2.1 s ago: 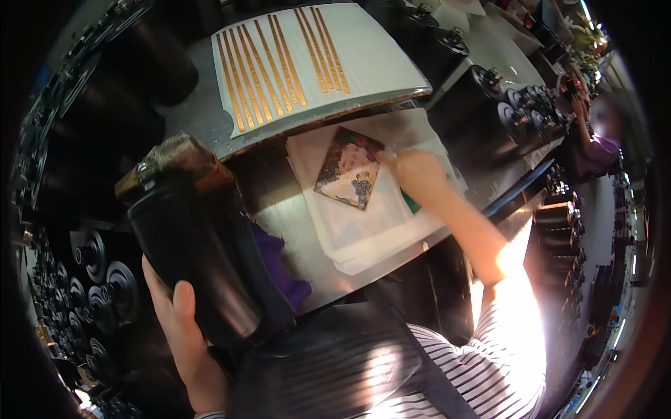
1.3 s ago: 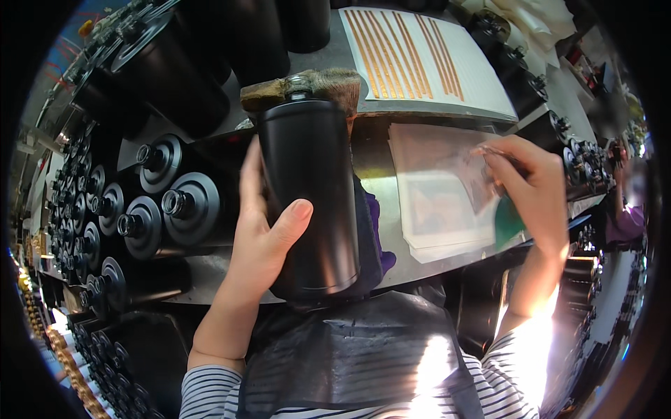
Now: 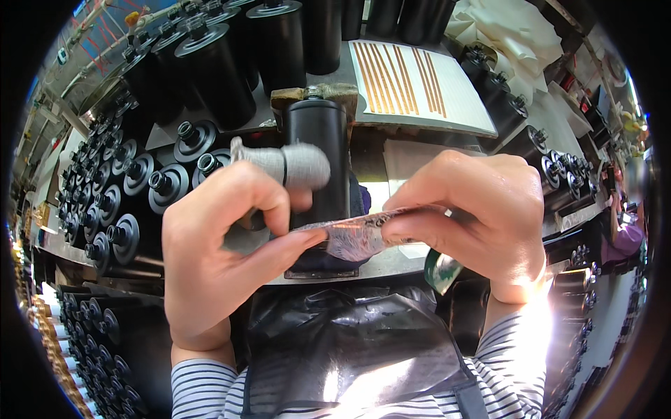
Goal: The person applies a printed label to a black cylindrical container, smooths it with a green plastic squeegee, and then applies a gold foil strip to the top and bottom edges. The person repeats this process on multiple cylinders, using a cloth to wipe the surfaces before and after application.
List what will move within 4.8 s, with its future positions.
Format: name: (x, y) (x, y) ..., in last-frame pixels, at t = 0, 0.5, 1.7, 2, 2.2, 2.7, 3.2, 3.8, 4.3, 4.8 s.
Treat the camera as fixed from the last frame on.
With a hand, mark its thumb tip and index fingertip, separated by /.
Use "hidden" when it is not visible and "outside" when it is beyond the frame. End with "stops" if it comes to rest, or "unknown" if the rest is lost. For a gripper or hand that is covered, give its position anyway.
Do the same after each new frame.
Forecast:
black cylindrical bottle: (320, 183) (320, 183) (318, 182) (318, 185) (319, 182) (321, 183) (318, 183) (310, 181) (320, 185) (342, 191)
printed black and gold label: (353, 237) (319, 185) (318, 167) (317, 172) (316, 172) (317, 173) (318, 176) (313, 176) (319, 178) (337, 187)
green plastic squeegee: (441, 269) (384, 189) (366, 209) (365, 213) (364, 209) (368, 214) (379, 234) (385, 233) (374, 215) (435, 177)
left hand: (311, 233)/(270, 230) (282, 124)/(280, 137) (316, 169)/(286, 123) (306, 164)/(274, 129) (300, 164)/(278, 128) (293, 157)/(271, 124) (288, 212)/(279, 156) (289, 216)/(267, 154) (296, 163)/(276, 123) (322, 279)/(290, 183)
right hand: (389, 231)/(409, 204) (343, 122)/(349, 134) (332, 199)/(347, 126) (332, 205)/(349, 127) (337, 209)/(350, 127) (343, 197)/(354, 124) (350, 246)/(353, 134) (347, 247)/(349, 138) (346, 223)/(349, 125) (443, 108)/(396, 125)

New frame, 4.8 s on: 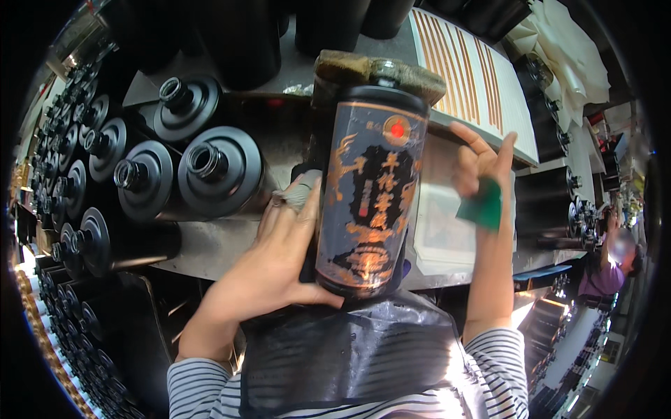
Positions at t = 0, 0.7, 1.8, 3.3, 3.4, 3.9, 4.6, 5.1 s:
black cylindrical bottle: (369, 191) (346, 193) (362, 183) (347, 179) (354, 188) (333, 182) (358, 188) (355, 188)
printed black and gold label: (373, 196) (368, 198) (375, 189) (355, 183) (366, 191) (344, 184) (365, 191) (363, 196)
green plastic squeegee: (481, 205) (323, 186) (354, 298) (376, 326) (432, 61) (392, 288) (397, 181) (366, 339)
left hand: (338, 302)/(313, 180) (301, 254)/(297, 191) (340, 270)/(296, 189) (336, 259)/(284, 183) (349, 271)/(279, 180) (332, 254)/(266, 177) (346, 274)/(292, 184) (340, 265)/(301, 181)
right hand: (513, 133)/(451, 128) (342, 221)/(351, 197) (380, 294)/(391, 272) (387, 319)/(383, 314) (406, 201)/(404, 186) (407, 266)/(408, 261) (426, 202)/(437, 198) (392, 292)/(395, 291)

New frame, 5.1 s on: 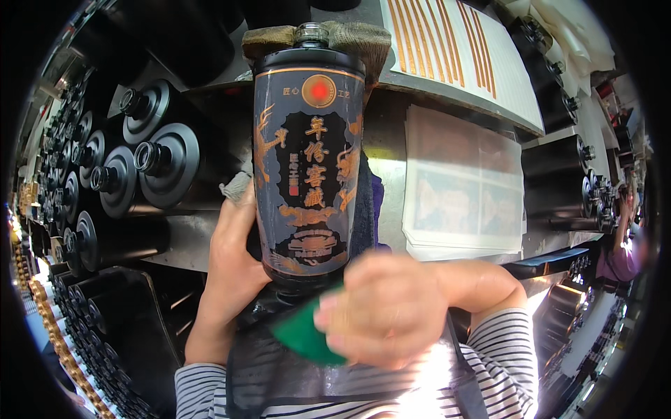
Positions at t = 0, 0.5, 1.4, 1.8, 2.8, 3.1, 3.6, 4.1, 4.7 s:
printed black and gold label: (311, 170) (332, 170) (349, 171) stops
green plastic squeegee: (306, 333) (382, 65) (326, 343) (487, 178) (509, 157) (507, 175) (492, 246) (439, 141) (433, 132)
gold foil strip: (486, 52) (486, 52) hidden hidden (499, 66) (509, 139) (380, 178) (329, 93) (330, 92)
black cylindrical bottle: (186, 168) (186, 168) (208, 157) (167, 256) (148, 241) (143, 237) stops
left hand: (310, 249)/(261, 160) (317, 255)/(253, 155) (207, 141)/(176, 95) (159, 245)/(110, 209) (219, 154)/(231, 104) (473, 208)/(474, 202) (340, 171)/(337, 178) (283, 73)/(260, 88) (285, 76)/(264, 80)
right hand: (347, 281)/(342, 280) (377, 115)/(395, 96) (359, 327)/(356, 314) (492, 197)/(506, 164) (500, 135)/(508, 124) (484, 224)/(505, 204) (427, 171)/(427, 160) (365, 87)/(380, 84) (361, 87)/(386, 82)

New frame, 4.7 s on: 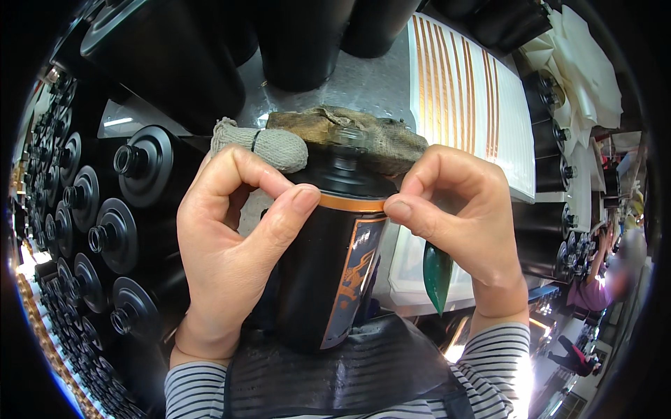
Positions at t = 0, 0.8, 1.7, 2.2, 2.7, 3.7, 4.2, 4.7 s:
black cylindrical bottle: (330, 262) (313, 216) (332, 248) (343, 237) (333, 249) (338, 274) (335, 237) (343, 259)
printed black and gold label: (354, 281) hidden (354, 267) (352, 238) (302, 225) (354, 292) (324, 229) (324, 259)
gold foil strip: (351, 204) (318, 189) (343, 201) (365, 197) (388, 206) (406, 204) (336, 198) (360, 199)
left hand: (311, 193)/(287, 191) (364, 279)/(343, 195) (378, 323)/(273, 165) (364, 282)/(399, 215) (341, 281)/(361, 212) (357, 295)/(361, 198) (354, 274)/(394, 215) (346, 290)/(306, 185)
right hand: (384, 210)/(408, 207) (390, 207)/(413, 205) (401, 201)/(405, 205) (420, 178)/(411, 199) (402, 197)/(401, 204) (417, 189)/(408, 195) (419, 181)/(405, 200) (394, 203)/(398, 202)

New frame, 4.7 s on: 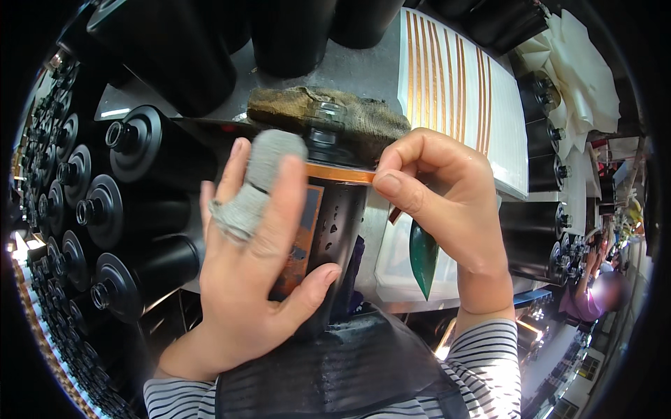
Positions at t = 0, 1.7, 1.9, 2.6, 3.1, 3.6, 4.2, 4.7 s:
black cylindrical bottle: (320, 236) (306, 236) (323, 233) (313, 240) (318, 246) (317, 250) (310, 246) (304, 253)
printed black and gold label: (301, 236) hidden hidden hidden hidden hidden (339, 244) (341, 253)
green plastic squeegee: (423, 257) (418, 262) (420, 258) (419, 266) (383, 299) (403, 297) (485, 233) (479, 221)
gold foil strip: (339, 174) (325, 170) (353, 176) (291, 163) (361, 173) (362, 176) (366, 169) (330, 186)
gold foil strip: (490, 105) (490, 105) (490, 105) (490, 105) (490, 105) (490, 105) (490, 105) (476, 112)
left hand: (325, 272)/(284, 156) (331, 253)/(262, 129) (312, 250)/(302, 164) (311, 244)/(340, 183) (293, 239)/(325, 169) (305, 234)/(321, 168) (285, 219)/(303, 152) (385, 326)/(422, 300)
right hand: (373, 178)/(379, 181) (376, 177)/(379, 175) (377, 175)/(380, 181) (374, 174)/(378, 174) (366, 240)/(384, 171) (389, 242)/(423, 178) (483, 188)/(510, 153) (486, 181)/(492, 176)

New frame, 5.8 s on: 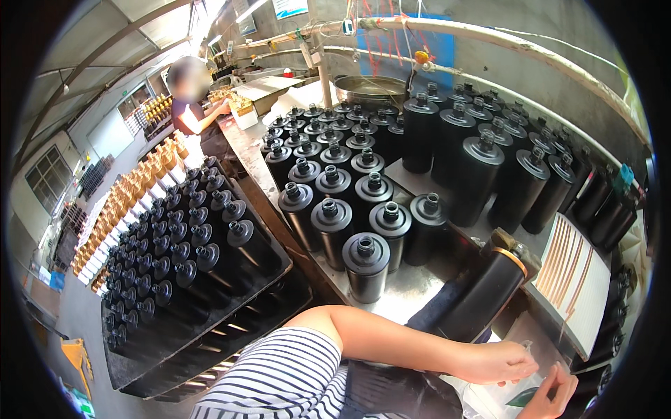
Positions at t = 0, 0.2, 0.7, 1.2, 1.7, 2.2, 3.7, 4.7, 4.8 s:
green plastic squeegee: (522, 398) (520, 402) (514, 410) outside (473, 405) (448, 388) stops
gold foil strip: (559, 340) (554, 338) (549, 336) (503, 408) (462, 368) (436, 349) stops
left hand: (529, 370)/(515, 385) (544, 363)/(531, 382) (511, 374)/(517, 366) (448, 333)/(458, 297) (432, 365)/(458, 295) (423, 334)/(421, 332) (436, 330)/(448, 293) (412, 350)/(435, 343) (409, 346)/(432, 338)
right hand: (552, 361)/(555, 364) (536, 366)/(540, 369) (531, 363)/(525, 356) (527, 397)/(527, 390) (470, 378)/(471, 364) (446, 360)/(452, 362) (449, 355)/(459, 361) stops

